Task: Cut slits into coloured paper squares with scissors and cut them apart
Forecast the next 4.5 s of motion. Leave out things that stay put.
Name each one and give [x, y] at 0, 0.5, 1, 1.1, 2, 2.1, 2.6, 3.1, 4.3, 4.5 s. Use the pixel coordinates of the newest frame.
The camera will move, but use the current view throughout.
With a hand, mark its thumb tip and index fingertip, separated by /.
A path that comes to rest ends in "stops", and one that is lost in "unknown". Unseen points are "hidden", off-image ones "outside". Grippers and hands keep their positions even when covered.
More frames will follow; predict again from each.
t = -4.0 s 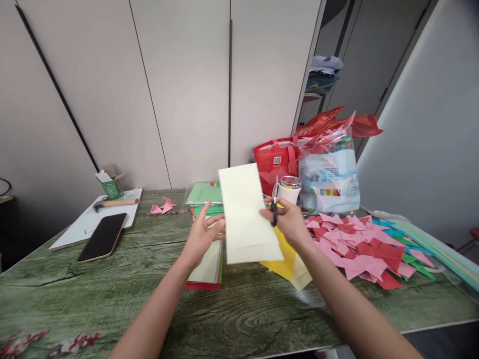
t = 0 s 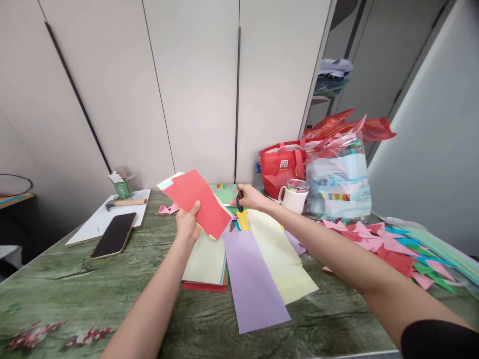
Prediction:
black-handled scissors: [238, 195] [255, 215] [229, 201] [226, 203] [191, 304] [191, 305] [238, 239] [246, 228] [243, 231] [248, 228]
bundle of red and pastel papers: [197, 202] [191, 203] [199, 209] [191, 214] [163, 352] [164, 354] [163, 342] stops
purple paper sheet: [253, 279] [262, 264] [271, 233] stops
stack of folded coloured papers: [207, 264] [207, 264] [207, 264] [207, 264] [207, 264] [207, 264] [207, 264] [221, 255] [220, 236] [224, 236]
creased pale yellow paper square: [205, 260] [205, 260] [205, 260] [205, 260] [205, 260] [205, 260] [205, 260] [219, 250] [218, 234] [222, 234]
left hand: [202, 202]/[196, 198] [186, 202]/[184, 194] [198, 202]/[195, 194] [192, 202]/[194, 193] [139, 198]/[129, 192] [157, 204]/[150, 198] [193, 223]/[187, 218] [209, 228]/[205, 224] [209, 214]/[205, 208] [213, 225]/[204, 212]
right hand: [231, 206]/[239, 197] [259, 222]/[257, 217] [217, 210]/[216, 195] [212, 214]/[210, 197] [188, 337]/[187, 319] [187, 342]/[186, 321] [225, 245]/[228, 235] [238, 233]/[241, 230] [236, 238]/[241, 235] [241, 234]/[243, 231]

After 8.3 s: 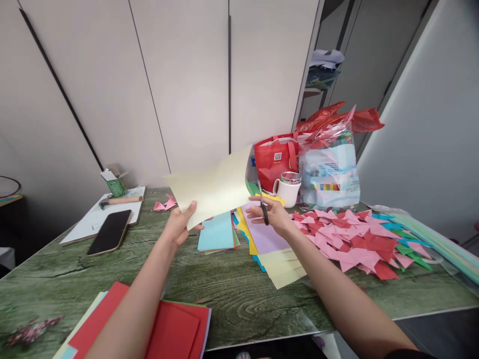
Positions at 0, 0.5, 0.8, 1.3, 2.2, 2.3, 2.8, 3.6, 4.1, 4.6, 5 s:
black-handled scissors: [263, 206] [246, 217] [235, 238] [238, 234] stops
creased pale yellow paper square: [212, 190] [203, 189] [205, 181] [219, 181] [220, 176] [221, 178] stops
left hand: [199, 204]/[202, 203] [200, 205]/[201, 204] [200, 202]/[203, 200] [209, 205]/[213, 205] [206, 204]/[206, 214] [206, 204]/[206, 215] [205, 204]/[204, 214] [205, 205]/[206, 216] stops
right hand: [251, 209]/[251, 201] [239, 226]/[237, 219] [225, 248]/[227, 242] [229, 239]/[228, 232] stops

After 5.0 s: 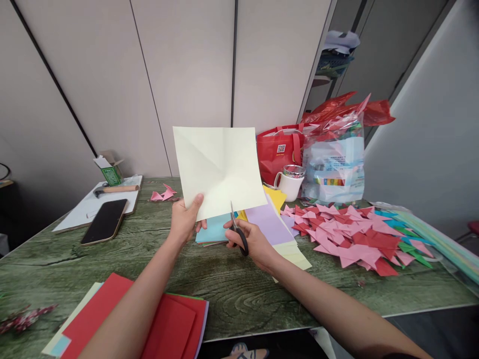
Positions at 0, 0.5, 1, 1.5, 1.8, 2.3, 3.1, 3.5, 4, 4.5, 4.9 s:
creased pale yellow paper square: [219, 171] [219, 172] [219, 173] [220, 174] [227, 176] [226, 177] [226, 177] [226, 177] [230, 180] [233, 182] [233, 182]
left hand: [204, 196]/[204, 211] [205, 197]/[205, 211] [205, 197]/[205, 211] [206, 197]/[204, 213] [209, 200]/[207, 215] [210, 199]/[207, 212] [209, 199]/[207, 213] [209, 199]/[207, 212] [213, 201]/[209, 216] stops

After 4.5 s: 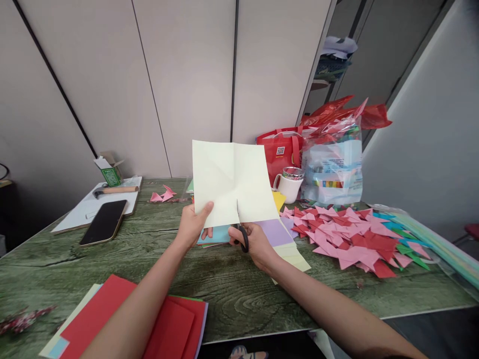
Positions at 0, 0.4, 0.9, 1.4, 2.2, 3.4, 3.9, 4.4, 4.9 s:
creased pale yellow paper square: [234, 183] [234, 184] [233, 184] [233, 184] [226, 183] [224, 192] stops
left hand: [215, 205]/[211, 219] [214, 204]/[211, 218] [214, 204]/[211, 218] [213, 203]/[211, 218] [202, 200]/[205, 194] [204, 201]/[207, 199] stops

